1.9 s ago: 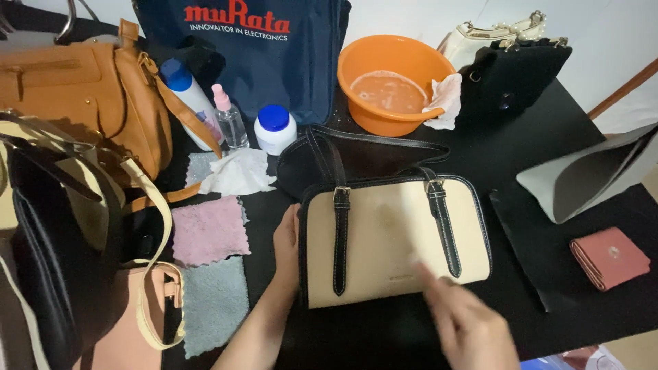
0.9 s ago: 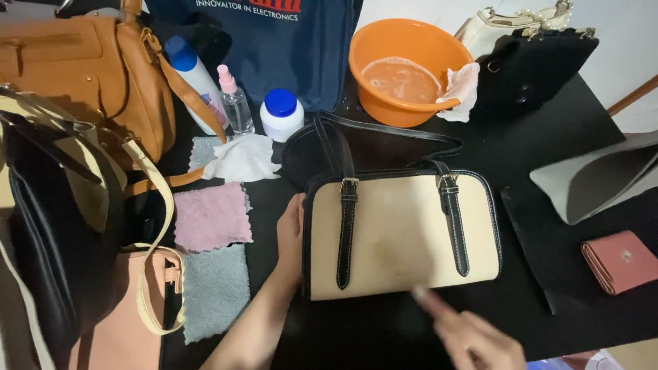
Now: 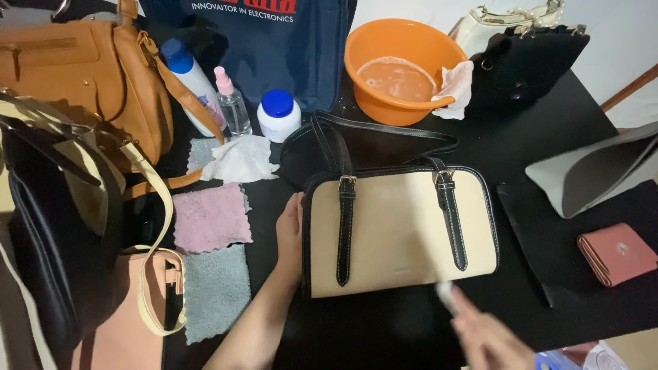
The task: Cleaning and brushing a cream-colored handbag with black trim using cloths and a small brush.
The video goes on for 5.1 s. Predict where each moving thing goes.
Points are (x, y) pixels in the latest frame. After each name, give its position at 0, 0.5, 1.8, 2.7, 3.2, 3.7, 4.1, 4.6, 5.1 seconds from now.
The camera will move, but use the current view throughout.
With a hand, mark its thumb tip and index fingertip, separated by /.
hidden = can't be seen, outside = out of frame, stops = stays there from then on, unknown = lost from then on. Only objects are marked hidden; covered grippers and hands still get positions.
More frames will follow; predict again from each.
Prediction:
yellow and white toothbrush: (440, 286) (444, 289) (424, 308) (449, 281) (421, 290) (458, 258) (431, 280) (442, 236) (491, 259)
right hand: (444, 347)/(427, 330) (465, 325)/(463, 298) (443, 360)/(431, 321) (463, 316)/(461, 280) (442, 313)/(428, 325) (467, 293)/(472, 308) (456, 292)/(463, 303) (451, 268)/(460, 284) (431, 318)/(454, 336)

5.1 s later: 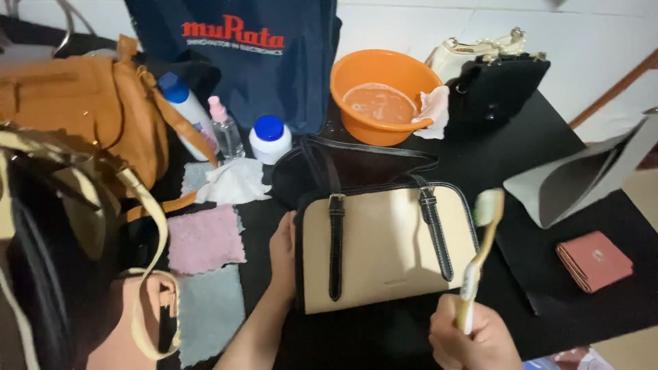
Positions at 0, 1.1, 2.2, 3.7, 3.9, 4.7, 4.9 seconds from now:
yellow and white toothbrush: (474, 267) (186, 168) (429, 252) (422, 323) (422, 321) (421, 315) (436, 293)
right hand: (422, 328)/(444, 344) (209, 176)/(219, 171) (442, 303)/(433, 259) (423, 344)/(430, 340) unknown

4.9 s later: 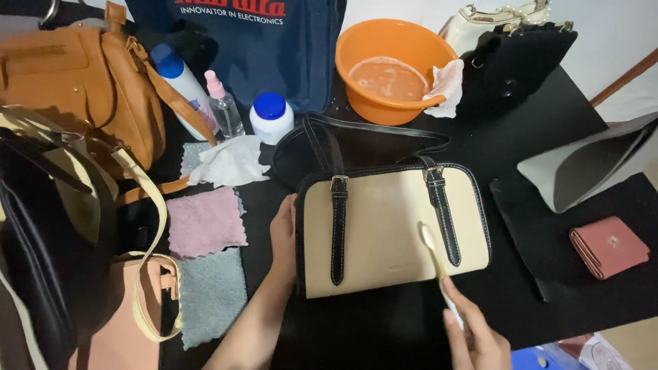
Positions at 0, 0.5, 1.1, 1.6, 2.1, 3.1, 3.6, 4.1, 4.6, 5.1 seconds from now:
yellow and white toothbrush: (443, 280) (431, 285) (434, 326) (435, 298) (437, 265) (419, 46) (472, 57) (481, 253) (489, 220) (490, 231)
left hand: (296, 202)/(304, 218) (297, 201)/(305, 219) (301, 203)/(309, 217) (299, 202)/(308, 217) (297, 201)/(306, 218) (296, 204)/(303, 204) (294, 201)/(306, 212) (289, 201)/(305, 216) (294, 202)/(302, 222) (295, 203)/(304, 222)
right hand: (450, 317)/(444, 286) (449, 324)/(440, 286) (449, 368)/(441, 331) unknown

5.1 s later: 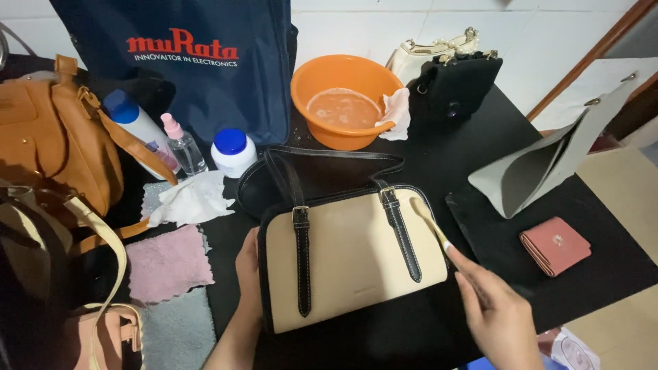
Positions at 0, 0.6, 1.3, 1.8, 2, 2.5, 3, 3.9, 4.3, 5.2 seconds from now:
yellow and white toothbrush: (445, 244) (435, 247) (442, 262) (444, 274) (458, 273) (449, 285) (440, 299) (461, 319) (443, 322) (423, 336)
left hand: (263, 235)/(273, 252) (261, 236)/(273, 249) (262, 236)/(271, 252) (264, 238)/(272, 251) (264, 237)/(275, 248) (265, 239)/(272, 253) (270, 242)/(270, 254) (268, 239)/(276, 248) (270, 239)/(273, 251) (267, 238)/(277, 236)
right hand: (454, 284)/(447, 255) (452, 282)/(444, 255) (458, 298)/(449, 271) (460, 309)/(452, 282) (461, 311)/(456, 283) (456, 318)/(453, 293) (458, 328)/(451, 304) (466, 351)/(459, 328) (452, 351)/(450, 332) (435, 359)/(432, 341)

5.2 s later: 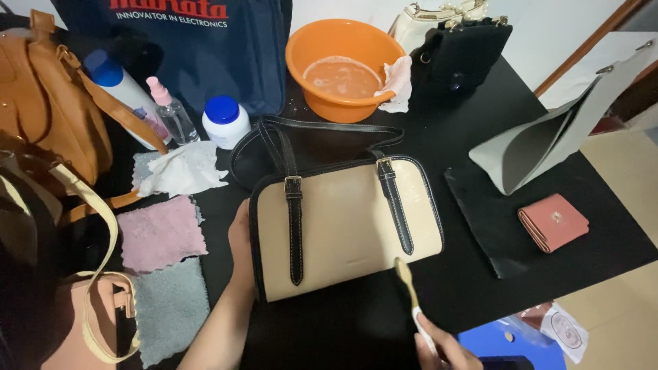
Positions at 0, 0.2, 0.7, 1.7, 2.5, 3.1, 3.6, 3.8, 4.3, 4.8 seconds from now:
yellow and white toothbrush: (415, 308) (425, 298) (446, 281) (423, 292) (358, 301) (361, 287) (318, 311) (395, 289) (413, 295) (443, 281)
cream handbag with black trim: (345, 226) (345, 222) (344, 219) stops
left hand: (259, 211)/(270, 209) (257, 205)/(267, 216) (252, 204)/(254, 223) (253, 201)/(262, 218) (257, 202)/(260, 219) (253, 197)/(264, 218) (256, 197)/(266, 217) (257, 200)/(256, 222) (256, 201)/(258, 221) (255, 204)/(253, 225)
right hand: (426, 331)/(423, 314) (429, 324)/(429, 309) (437, 314)/(439, 296) (428, 321)/(428, 299) (371, 328)/(364, 308) (357, 317)/(353, 297) (358, 327)/(349, 305) (390, 320)/(387, 302) (417, 321)/(416, 300) (442, 308)/(444, 289)

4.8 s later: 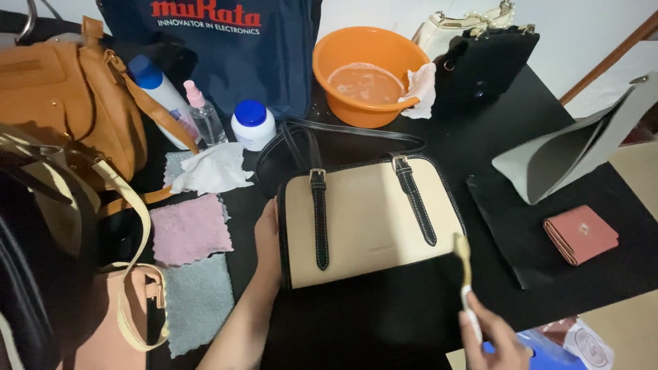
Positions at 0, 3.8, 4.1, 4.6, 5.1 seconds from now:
yellow and white toothbrush: (466, 289) (634, 267) (440, 215) (420, 251) (391, 240)
cream handbag with black trim: (369, 221) (350, 223) (366, 226) (373, 228) (373, 229)
left hand: (280, 205)/(277, 226) (278, 200)/(289, 217) (280, 202)/(292, 217) (281, 204)/(288, 223) (280, 205)/(289, 223)

